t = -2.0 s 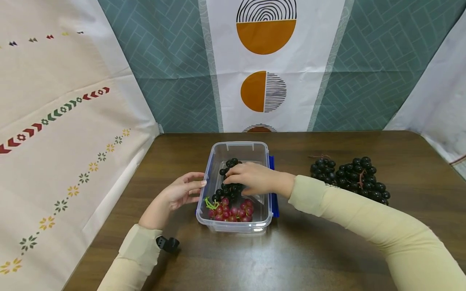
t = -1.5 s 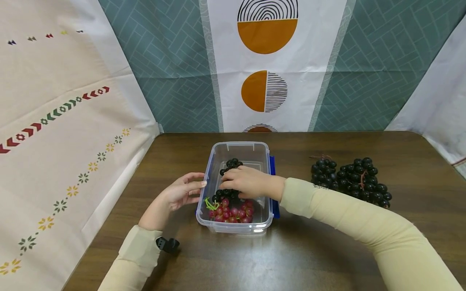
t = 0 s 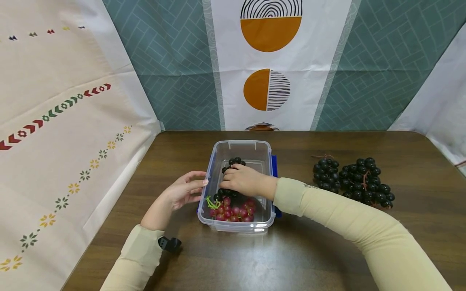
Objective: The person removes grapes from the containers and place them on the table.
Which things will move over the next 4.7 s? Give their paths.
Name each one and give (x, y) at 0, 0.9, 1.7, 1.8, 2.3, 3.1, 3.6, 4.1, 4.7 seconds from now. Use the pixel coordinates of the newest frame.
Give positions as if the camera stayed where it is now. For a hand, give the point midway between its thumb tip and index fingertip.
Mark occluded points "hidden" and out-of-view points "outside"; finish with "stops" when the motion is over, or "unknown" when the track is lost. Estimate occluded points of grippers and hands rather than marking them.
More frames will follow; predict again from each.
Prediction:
bunch of black grapes: (232, 181) (234, 181) (233, 180) (234, 180) (233, 173) (238, 161) (242, 158) stops
right hand: (223, 188) (228, 186) (230, 181) (230, 179) (232, 170) (238, 156) (242, 154) (245, 149) (246, 149)

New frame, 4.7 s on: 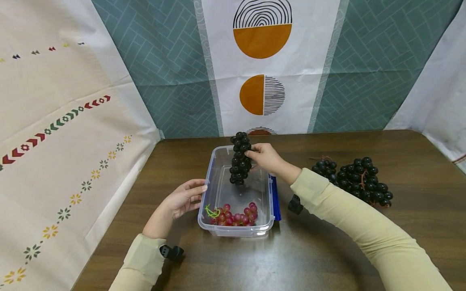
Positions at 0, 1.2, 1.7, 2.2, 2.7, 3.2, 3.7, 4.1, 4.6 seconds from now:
bunch of black grapes: (241, 159) (235, 171) (239, 167) (246, 165) (258, 160) (274, 156) (287, 158) (294, 165) (294, 172)
right hand: (243, 153) (240, 158) (244, 153) (251, 149) (264, 143) (279, 139) (291, 140) (297, 148) (300, 154)

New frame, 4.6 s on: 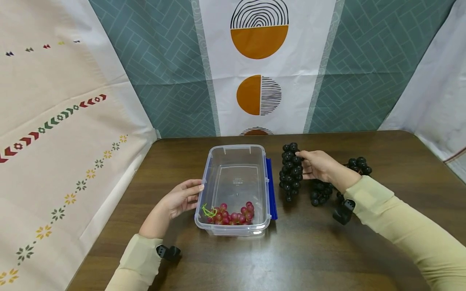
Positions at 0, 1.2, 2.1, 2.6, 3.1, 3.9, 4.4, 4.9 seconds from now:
bunch of black grapes: (291, 171) (286, 177) (290, 179) (295, 182) (288, 183) stops
right hand: (296, 154) (292, 161) (294, 160) (292, 164) (285, 166) (292, 155) (297, 151) (299, 148)

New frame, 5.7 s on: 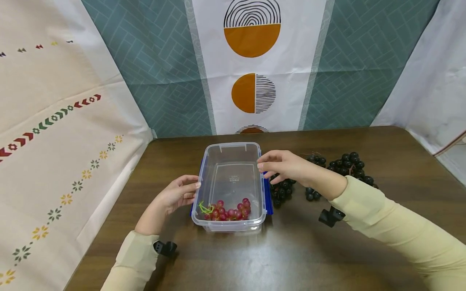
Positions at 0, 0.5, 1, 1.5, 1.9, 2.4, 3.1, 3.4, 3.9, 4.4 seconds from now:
right hand: (257, 165) (237, 184) (226, 198) (221, 212) (218, 213) (216, 215) (219, 212) (220, 211) (220, 207) (220, 201)

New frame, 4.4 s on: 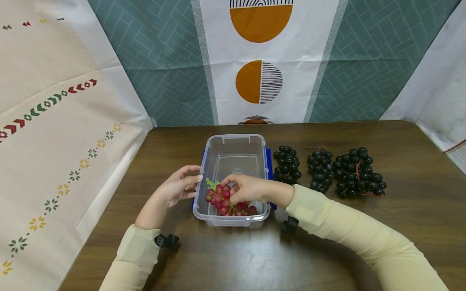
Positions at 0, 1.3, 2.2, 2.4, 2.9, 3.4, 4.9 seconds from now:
bunch of red grapes: (229, 202) (232, 191) (245, 182) (250, 182) (269, 181) (296, 187) (327, 212)
right hand: (223, 197) (227, 179) (244, 167) (250, 165) (269, 167) (292, 172) (317, 201)

